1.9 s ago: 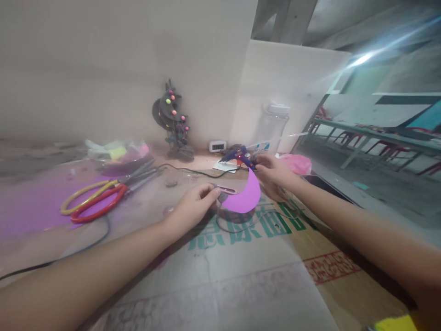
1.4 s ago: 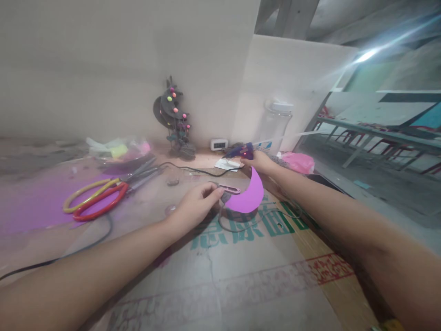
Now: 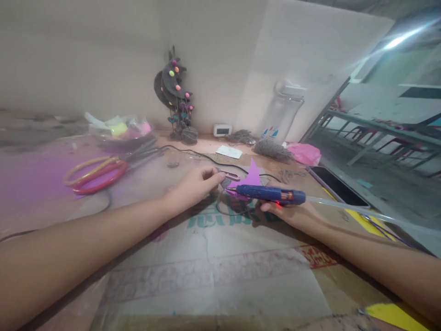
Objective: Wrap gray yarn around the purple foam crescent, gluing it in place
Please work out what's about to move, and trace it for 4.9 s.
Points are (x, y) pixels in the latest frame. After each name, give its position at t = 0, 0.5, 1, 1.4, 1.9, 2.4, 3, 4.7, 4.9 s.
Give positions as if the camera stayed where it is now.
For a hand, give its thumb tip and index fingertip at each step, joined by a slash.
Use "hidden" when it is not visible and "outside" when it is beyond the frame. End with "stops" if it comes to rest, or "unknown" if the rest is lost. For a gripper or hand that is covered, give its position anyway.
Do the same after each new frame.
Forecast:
blue hot glue gun: (269, 194) (266, 196) (265, 197) (266, 198) (267, 195) (267, 193) (268, 190) hidden (281, 139)

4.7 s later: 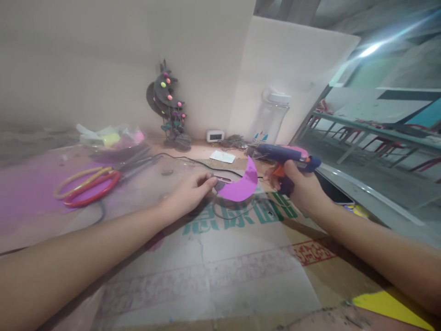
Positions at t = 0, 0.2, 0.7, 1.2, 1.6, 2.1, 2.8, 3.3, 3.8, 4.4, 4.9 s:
purple foam crescent with gray yarn: (243, 188) (245, 189) (245, 192) (240, 177) (232, 168) (233, 171) (235, 180) (235, 171) (235, 171) (233, 180) (228, 202)
blue hot glue gun: hidden (269, 145) (235, 146) stops
left hand: (219, 180)/(210, 192) (221, 181)/(211, 193) (221, 182)/(213, 193) (215, 173)/(207, 186) (208, 167)/(202, 181) (212, 171)/(205, 183) (215, 175)/(207, 187) (212, 170)/(206, 182) (212, 171)/(206, 183) (216, 175)/(207, 187) (222, 187)/(213, 196)

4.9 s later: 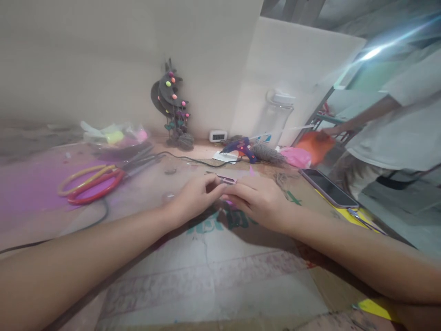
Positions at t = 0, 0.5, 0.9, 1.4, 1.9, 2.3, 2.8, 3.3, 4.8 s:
purple foam crescent with gray yarn: (232, 202) (241, 204) (241, 206) (244, 210) (245, 214) (246, 217) (248, 209) (258, 215) (262, 213)
left hand: (226, 186)/(217, 195) (227, 187)/(217, 197) (228, 188)/(218, 198) (229, 191)/(217, 201) (230, 194)/(219, 205) (232, 197)/(221, 208) (229, 190)/(218, 202) stops
right hand: (228, 195)/(228, 196) (241, 188)/(241, 191) (247, 194)/(245, 197) (246, 192)/(247, 199) (243, 195)/(244, 200) (242, 195)/(244, 200) (251, 187)/(253, 191) (260, 176)/(260, 180) (239, 197)/(243, 201)

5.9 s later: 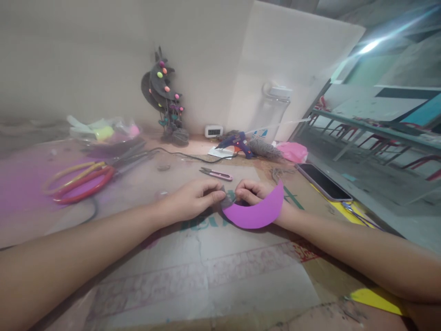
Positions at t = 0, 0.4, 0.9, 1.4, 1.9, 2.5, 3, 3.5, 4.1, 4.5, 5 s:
purple foam crescent with gray yarn: (260, 215) (260, 216) (260, 215) (252, 179) (252, 182) (219, 216) (219, 216) (220, 217) (220, 220) (220, 220) (218, 226)
left hand: (226, 193)/(217, 205) (227, 193)/(216, 204) (226, 193)/(218, 204) (217, 175)/(211, 187) (221, 176)/(215, 184) (217, 172)/(213, 183) (218, 173)/(214, 183) (222, 180)/(223, 179) (220, 177)/(226, 180) (221, 178)/(221, 183) (223, 182)/(217, 192)
right hand: (233, 191)/(239, 201) (233, 192)/(240, 202) (232, 192)/(240, 203) (256, 172)/(249, 179) (241, 189)/(242, 188) (241, 203)/(233, 206) (234, 193)/(232, 196) (233, 197)/(236, 205) (232, 199)/(236, 207) (233, 198)/(236, 207) (253, 165)/(253, 166)

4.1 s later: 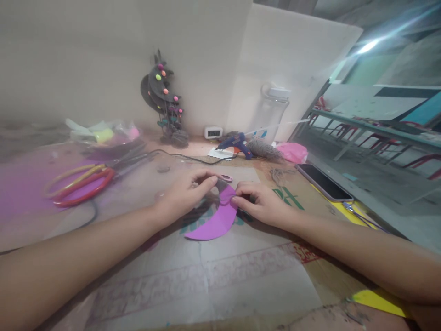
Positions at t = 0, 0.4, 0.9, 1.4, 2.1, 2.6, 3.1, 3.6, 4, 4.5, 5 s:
purple foam crescent with gray yarn: (220, 222) (220, 222) (218, 228) (216, 233) (216, 237) (210, 243) (213, 244) (210, 247) (211, 244) (207, 247) (207, 248)
small pink thread snips: (223, 177) (223, 177) (223, 177) (215, 173) (242, 190) (238, 191) (237, 195) stops
left hand: (219, 178)/(226, 182) (221, 179)/(221, 185) (223, 183)/(217, 193) (222, 187)/(218, 197) (225, 190)/(220, 198) (226, 195)/(221, 202) (228, 196)/(223, 204) stops
right hand: (232, 200)/(237, 208) (233, 199)/(237, 208) (253, 166)/(252, 167) (219, 179)/(217, 175) (248, 193)/(236, 181) (247, 194)/(237, 186) (245, 197)/(234, 190) stops

